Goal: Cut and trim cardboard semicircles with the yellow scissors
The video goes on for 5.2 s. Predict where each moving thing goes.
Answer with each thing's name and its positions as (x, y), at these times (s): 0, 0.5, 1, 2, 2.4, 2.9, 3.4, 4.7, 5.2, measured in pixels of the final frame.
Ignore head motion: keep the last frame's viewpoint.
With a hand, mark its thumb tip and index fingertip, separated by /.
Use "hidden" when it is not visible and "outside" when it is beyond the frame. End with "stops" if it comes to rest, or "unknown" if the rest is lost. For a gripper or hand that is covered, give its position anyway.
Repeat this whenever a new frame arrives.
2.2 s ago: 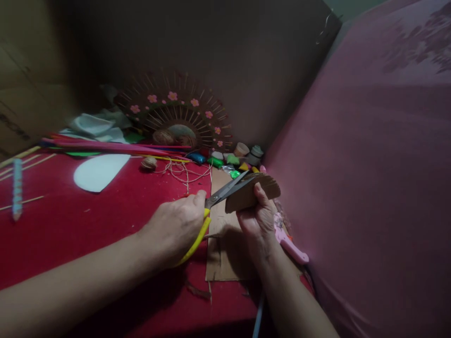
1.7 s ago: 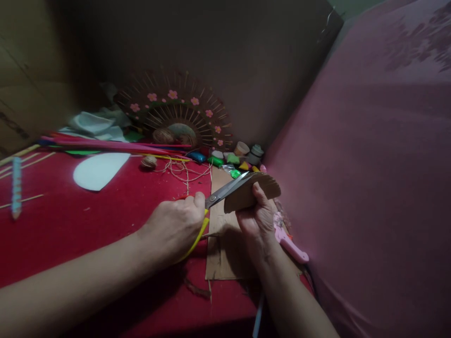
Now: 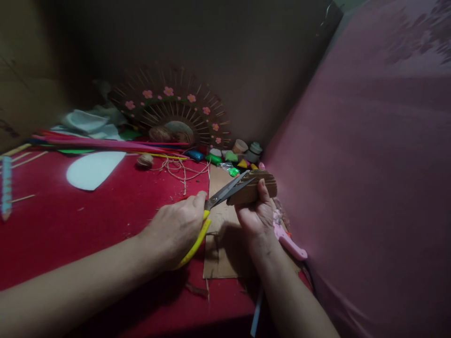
yellow-handled scissors: (210, 204) (209, 205) (210, 204) (213, 204) (213, 206) (211, 205) (207, 196) (214, 204) (206, 186)
left hand: (199, 214)/(203, 206) (195, 223)/(197, 217) (191, 221)/(197, 217) (202, 215)/(205, 208) (198, 217)/(203, 211) (196, 218)/(199, 218) (199, 211)/(202, 202) (199, 215)/(205, 212) (221, 201)/(212, 190)
right hand: (261, 178)/(262, 170) (259, 179)/(262, 170) (257, 179)/(260, 173) (267, 178)/(265, 171) (265, 177)/(266, 169) (262, 178)/(265, 168) (264, 175)/(260, 169) (267, 176)/(262, 170) (257, 179)/(256, 176)

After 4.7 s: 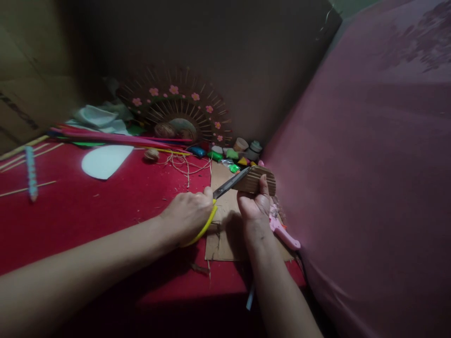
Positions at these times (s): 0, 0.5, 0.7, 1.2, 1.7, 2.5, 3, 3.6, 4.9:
yellow-handled scissors: (215, 195) (209, 178) (203, 172) (197, 167) (196, 167) (212, 193) (212, 194) (211, 192) (213, 195)
brown cardboard semicircle: (254, 181) (247, 183) (240, 185) (229, 185) (249, 179) (266, 176) (263, 177) stops
left hand: (201, 205)/(206, 203) (222, 191)/(214, 182) (225, 193)/(215, 174) (216, 188)/(211, 169) (212, 179)/(211, 167) (201, 201)/(210, 182) (197, 200)/(204, 196) (194, 206)/(200, 203) (199, 201)/(206, 190)
right hand: (264, 171)/(260, 165) (255, 174)/(254, 171) (242, 176)/(242, 172) (230, 183)/(230, 173) (241, 179)/(247, 172) (260, 171)/(266, 165) (257, 173)/(260, 167) (254, 173)/(257, 170) (257, 172)/(261, 170)

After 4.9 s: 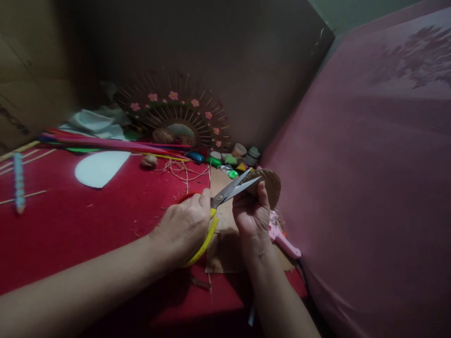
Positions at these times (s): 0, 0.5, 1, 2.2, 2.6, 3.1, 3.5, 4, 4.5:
yellow-handled scissors: (214, 204) (206, 194) (197, 178) (207, 180) (206, 179) (201, 169) (191, 160) (197, 163) (198, 166)
brown cardboard semicircle: (264, 187) (258, 185) (247, 188) (250, 189) (251, 189) (247, 190) (228, 195) stops
left hand: (200, 210)/(206, 198) (208, 206)/(210, 191) (209, 197)/(203, 195) (215, 205)/(213, 205) (215, 205)/(208, 205) (214, 187)/(208, 185) (210, 182)/(204, 163) (214, 185)/(209, 165) (213, 184)/(209, 174)
right hand: (258, 180)/(262, 178) (250, 179)/(256, 174) (228, 191)/(231, 181) (237, 193)/(239, 185) (238, 194)/(239, 186) (233, 197)/(234, 191) (211, 207)/(211, 196) (217, 211)/(217, 186) (216, 206)/(216, 191)

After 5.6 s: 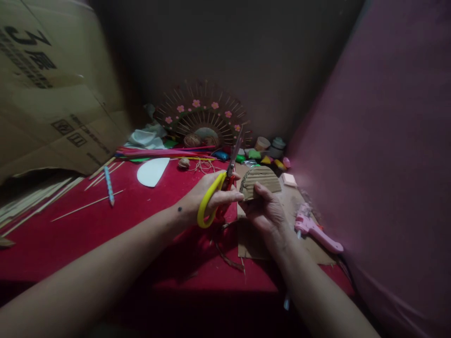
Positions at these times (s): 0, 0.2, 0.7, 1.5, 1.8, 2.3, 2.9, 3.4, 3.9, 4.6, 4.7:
yellow-handled scissors: (229, 173) (226, 169) (215, 156) (208, 182) (223, 178) stops
brown cardboard semicircle: (259, 182) (260, 181) (255, 184) (259, 171) (247, 175) (243, 179) (248, 180) (247, 181) (245, 189) (247, 181) (247, 179)
left hand: (246, 195)/(243, 183) (244, 183)/(239, 175) (237, 178)/(230, 176) (199, 190)/(199, 183) (243, 177)/(236, 178) (238, 184)/(231, 187) (233, 187)/(227, 187) (239, 185)/(230, 187) (240, 191)/(238, 189) (233, 189)/(234, 172) (228, 187)/(231, 172)
right hand: (254, 185)/(259, 178) (254, 187)/(257, 176) (241, 196)/(243, 179) (256, 173)/(258, 168) (250, 172)/(248, 169) (251, 186)/(242, 168) (249, 192)/(246, 177) (251, 187)/(245, 175) (247, 188)/(244, 185) (258, 178)/(252, 172) (261, 176)/(254, 171)

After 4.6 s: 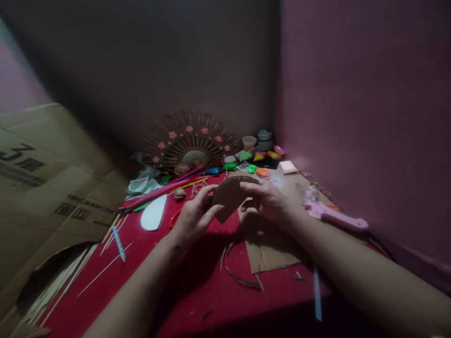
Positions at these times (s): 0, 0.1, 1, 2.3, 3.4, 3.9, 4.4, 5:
yellow-handled scissors: (190, 214) (190, 214) (190, 214) (190, 214) (190, 214) (190, 214) (190, 214) (199, 210)
brown cardboard semicircle: (234, 193) (233, 192) (231, 192) (237, 190) (230, 210) (228, 210) (232, 209) (251, 180)
left hand: (223, 206)/(220, 188) (218, 206)/(218, 190) (218, 206)/(218, 201) (222, 205)/(217, 197) (223, 210)/(225, 212) (218, 207)/(217, 206) (219, 201)/(219, 204) (199, 223)/(193, 217)
right hand: (241, 187)/(236, 182) (242, 185)/(236, 181) (246, 182)/(237, 183) (234, 198)/(227, 184) (229, 210)/(224, 198) (227, 204)/(226, 208) (228, 208)/(224, 205) (248, 176)/(248, 169)

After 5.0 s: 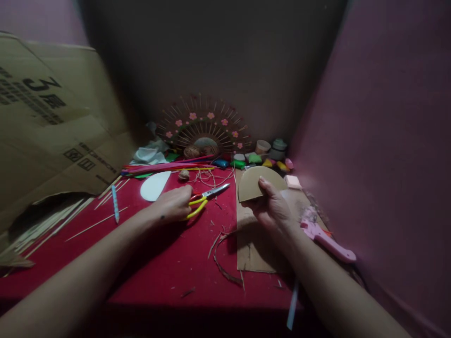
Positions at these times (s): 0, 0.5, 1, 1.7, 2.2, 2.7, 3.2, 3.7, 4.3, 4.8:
yellow-handled scissors: (204, 196) (230, 196) (235, 202) stops
brown cardboard semicircle: (261, 183) (277, 174) (279, 175) (276, 175) (274, 177) (272, 176) stops
left hand: (197, 208)/(192, 201) (230, 223)/(236, 205) (231, 224)/(233, 198) (229, 223)/(232, 197) (228, 220)/(231, 198) (231, 223)/(234, 199) (233, 222)/(237, 202) unknown
right hand: (260, 179)/(260, 172) (280, 169)/(277, 164) (282, 169)/(279, 162) (278, 170)/(277, 163) (276, 172)/(275, 166) (273, 171)/(274, 164) (274, 172)/(272, 166) (273, 172)/(273, 167) stops

